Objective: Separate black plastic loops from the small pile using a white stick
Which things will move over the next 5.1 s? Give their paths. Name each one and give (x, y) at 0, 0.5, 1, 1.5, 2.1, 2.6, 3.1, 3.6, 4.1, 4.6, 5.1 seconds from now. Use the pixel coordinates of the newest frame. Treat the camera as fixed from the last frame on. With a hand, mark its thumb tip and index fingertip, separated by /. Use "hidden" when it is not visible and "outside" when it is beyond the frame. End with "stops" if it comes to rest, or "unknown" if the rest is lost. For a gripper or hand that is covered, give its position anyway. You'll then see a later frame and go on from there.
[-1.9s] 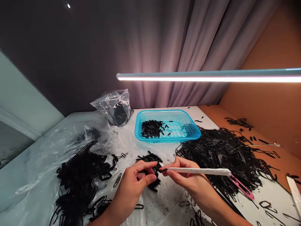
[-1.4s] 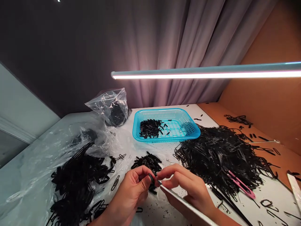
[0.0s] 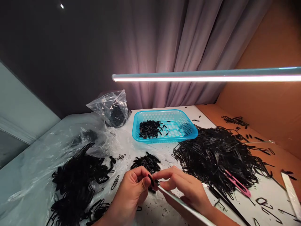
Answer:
white stick: (187, 207) (175, 209) (183, 192) (189, 181) (190, 174) (186, 204) (181, 207) (183, 206) (185, 204) (194, 194) (202, 186)
small black plastic piece: hidden hidden hidden hidden (157, 175) (151, 177) (151, 180) (153, 180) (152, 180) (153, 182) (151, 182)
left hand: (154, 176)/(150, 183) (152, 177)/(149, 185) (154, 177)/(151, 190) (142, 167)/(143, 160) (155, 177)/(158, 168) (150, 172)/(151, 174) (151, 175)/(148, 178) (155, 178)/(145, 181) (153, 174)/(149, 178) (154, 176)/(149, 180) (154, 175)/(152, 180)
right hand: (165, 191)/(165, 194) (164, 189)/(164, 195) (170, 187)/(163, 187) (166, 178)/(168, 182) (164, 179)/(168, 183) (165, 190)/(168, 193) (163, 190)/(166, 194) (165, 193)/(155, 190) (163, 192)/(164, 191) (164, 192)/(161, 197) (170, 166)/(171, 171)

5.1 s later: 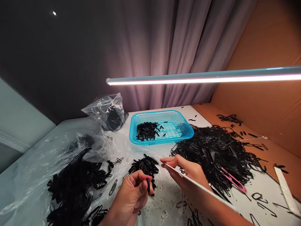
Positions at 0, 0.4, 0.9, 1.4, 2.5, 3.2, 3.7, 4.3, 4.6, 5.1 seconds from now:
white stick: (198, 185) (185, 190) (188, 197) (183, 206) (184, 205) (182, 205) (195, 189) (180, 198) (178, 193) (198, 188)
small black plastic piece: hidden hidden (153, 171) (150, 179) (151, 183) (149, 183) (148, 184) hidden hidden hidden
left hand: (151, 178)/(149, 182) (145, 172)/(150, 172) (150, 175)/(149, 166) (150, 175)/(149, 178) (153, 182)/(147, 184) (151, 181)/(144, 183) (151, 179)/(143, 183) (139, 167)/(144, 168) (145, 172)/(150, 173) (148, 175)/(151, 178)
right hand: (167, 168)/(168, 172) (165, 175)/(164, 177) (161, 179)/(162, 181) (161, 188)/(161, 190) (163, 187)/(160, 188) (160, 195)/(160, 194) (166, 167)/(169, 172) (159, 176)/(162, 182) (161, 175)/(162, 180) (162, 177)/(166, 182)

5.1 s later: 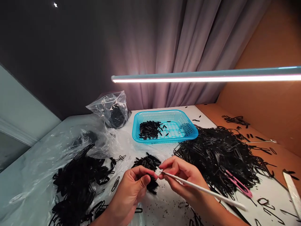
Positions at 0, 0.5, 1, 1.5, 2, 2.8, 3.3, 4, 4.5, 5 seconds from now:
white stick: (202, 190) (187, 210) (188, 210) (189, 211) (189, 212) (175, 211) (184, 210) (191, 211) (186, 211) (176, 211)
small black plastic piece: (159, 171) (151, 181) (151, 181) (152, 183) (150, 182) (152, 185) (152, 183) (151, 183) (152, 184) (155, 185)
left hand: (151, 173)/(154, 177) (152, 179)/(151, 178) (152, 180)/(150, 178) (153, 180)/(145, 180) (150, 179)/(144, 180) (153, 178)/(144, 182) (155, 180)/(145, 183) (155, 181)/(146, 182) (154, 181)/(147, 183) (155, 183)/(149, 187)
right hand: (166, 176)/(169, 182) (164, 196)/(166, 197) (163, 195)/(164, 197) (163, 194)/(156, 193) (164, 196)/(165, 197) (164, 193)/(163, 197) (164, 196)/(161, 197) (164, 193)/(163, 194) (163, 195)/(163, 196) (165, 193)/(161, 194)

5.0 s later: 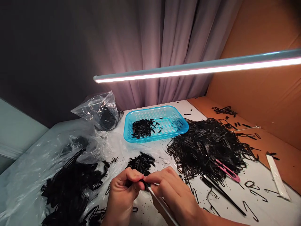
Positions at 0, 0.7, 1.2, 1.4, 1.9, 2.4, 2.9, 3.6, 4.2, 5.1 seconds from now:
white stick: (165, 208) (192, 172) (189, 177) (188, 176) (169, 179) (184, 183) (176, 199) (170, 205) (188, 197) (162, 205)
small black plastic piece: (145, 185) (142, 190) hidden hidden hidden hidden hidden hidden hidden hidden
small black plastic piece: hidden hidden hidden hidden hidden (147, 174) (144, 180) stops
left hand: (146, 182)/(139, 187) (145, 192)/(140, 187) (144, 144)/(149, 144) (146, 116)/(148, 115) (140, 121)/(143, 123) (148, 174)/(149, 169) (145, 180)/(143, 177) (146, 179)/(142, 180) (146, 179)/(141, 179) (146, 176)/(140, 179)
right hand: (155, 191)/(150, 192) (164, 164)/(165, 167) (169, 174)/(169, 177) (169, 174)/(169, 177) (157, 167)/(157, 170) (153, 177)/(159, 182) (156, 191)/(157, 192) (155, 191)/(150, 191) (155, 184)/(157, 187) (156, 191)/(152, 195)

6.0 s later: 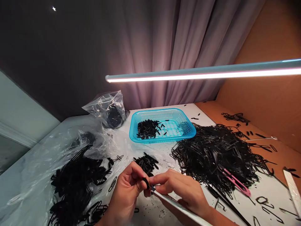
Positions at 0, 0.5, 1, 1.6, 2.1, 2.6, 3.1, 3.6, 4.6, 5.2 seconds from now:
white stick: (185, 211) (184, 212) (184, 212) (188, 210) (201, 210) (201, 213) (193, 216) (188, 212) (182, 190) (182, 208)
small black plastic piece: (146, 183) (146, 185) (147, 187) (148, 192) (148, 187) (148, 188) (148, 189) (150, 193) hidden hidden
small black plastic piece: hidden hidden hidden hidden hidden hidden hidden hidden (155, 166) (146, 178)
left hand: (148, 181)/(144, 180) (147, 184)/(143, 183) (149, 184)/(144, 185) (150, 188)/(145, 187) (149, 183)/(142, 183) (149, 183)/(142, 184) (150, 185)/(142, 186) (151, 187)/(144, 187) (146, 170)/(148, 163) (148, 176)/(147, 176)
right hand: (162, 201)/(160, 198) (162, 202)/(159, 201) (160, 200)/(159, 201) (165, 186)/(162, 191) (159, 195)/(161, 197) (160, 198)/(160, 198) (160, 197)/(160, 198) (167, 184)/(163, 188) (161, 172)/(162, 175) (160, 191)/(161, 194)

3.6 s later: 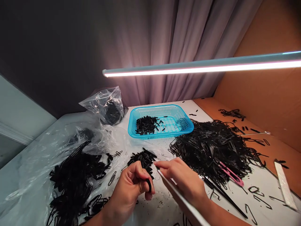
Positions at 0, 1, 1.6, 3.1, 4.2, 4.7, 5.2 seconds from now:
white stick: (185, 202) (180, 183) (180, 198) (195, 197) (200, 191) (198, 198) (188, 201)
small black plastic piece: hidden (154, 160) (145, 171) (147, 176) (148, 178) stops
left hand: (150, 180)/(143, 180) (145, 164)/(146, 157) (147, 170)/(146, 169) (147, 172)/(143, 174) (148, 176)/(143, 178) stops
right hand: (165, 176)/(161, 180) (160, 166)/(161, 168) (159, 183)/(160, 186) (157, 184)/(160, 186) (160, 175)/(161, 178) (158, 189)/(156, 186) (163, 188)/(156, 188)

